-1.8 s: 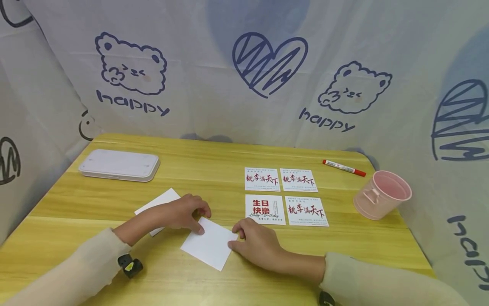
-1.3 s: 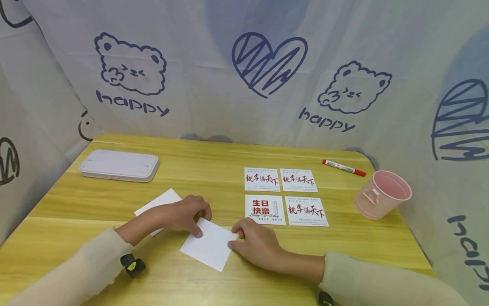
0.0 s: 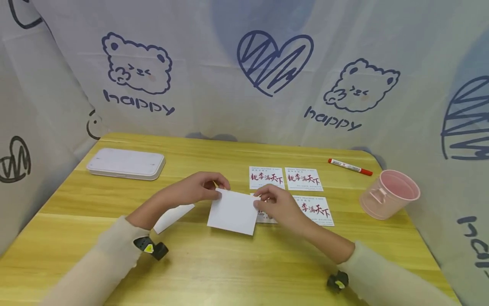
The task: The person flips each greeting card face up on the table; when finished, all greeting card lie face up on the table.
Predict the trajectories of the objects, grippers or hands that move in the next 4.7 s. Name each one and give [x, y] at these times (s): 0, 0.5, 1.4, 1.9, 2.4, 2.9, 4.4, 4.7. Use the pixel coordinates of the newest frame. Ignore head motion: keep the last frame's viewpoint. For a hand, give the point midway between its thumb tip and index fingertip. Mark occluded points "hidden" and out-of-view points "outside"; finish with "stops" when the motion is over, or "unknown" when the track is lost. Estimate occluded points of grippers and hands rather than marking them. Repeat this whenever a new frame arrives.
white greeting card with red calligraphy: [234, 212] [250, 194] [250, 196] [253, 190] [249, 207] [251, 206] [228, 177] [228, 177]
left hand: [225, 191] [236, 177] [239, 176] [241, 175] [249, 176] [242, 178] [215, 165] [216, 166]
right hand: [252, 198] [265, 175] [266, 182] [270, 177] [254, 183] [259, 180] [240, 167] [241, 167]

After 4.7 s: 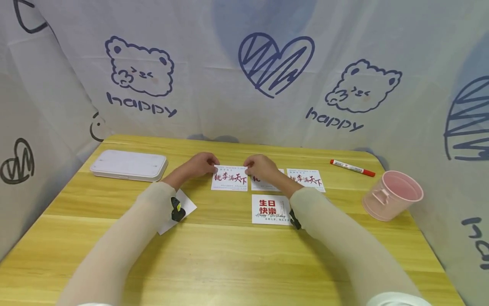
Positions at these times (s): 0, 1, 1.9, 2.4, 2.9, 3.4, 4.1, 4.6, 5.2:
dark floral greeting card with white back: [172, 211] [172, 211] [169, 211] [168, 211] [168, 210] [174, 206] [217, 203] [252, 203] [255, 207]
left hand: [218, 167] [202, 162] [150, 203] [153, 207] [153, 205] [158, 196] [201, 190] [235, 188] [241, 184]
right hand: [243, 168] [230, 165] [178, 190] [178, 192] [178, 188] [187, 183] [232, 183] [266, 186] [272, 194]

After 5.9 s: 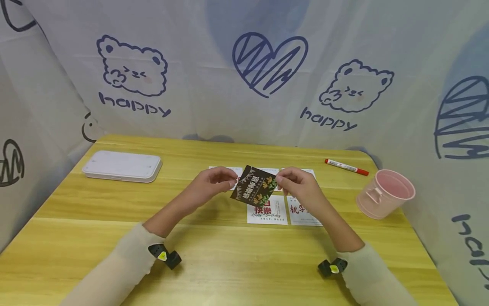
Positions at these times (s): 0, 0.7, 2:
dark floral greeting card with white back: [254, 187] [242, 205] [222, 208]
left hand: [235, 179] [232, 188] [209, 191]
right hand: [273, 178] [254, 181] [238, 194]

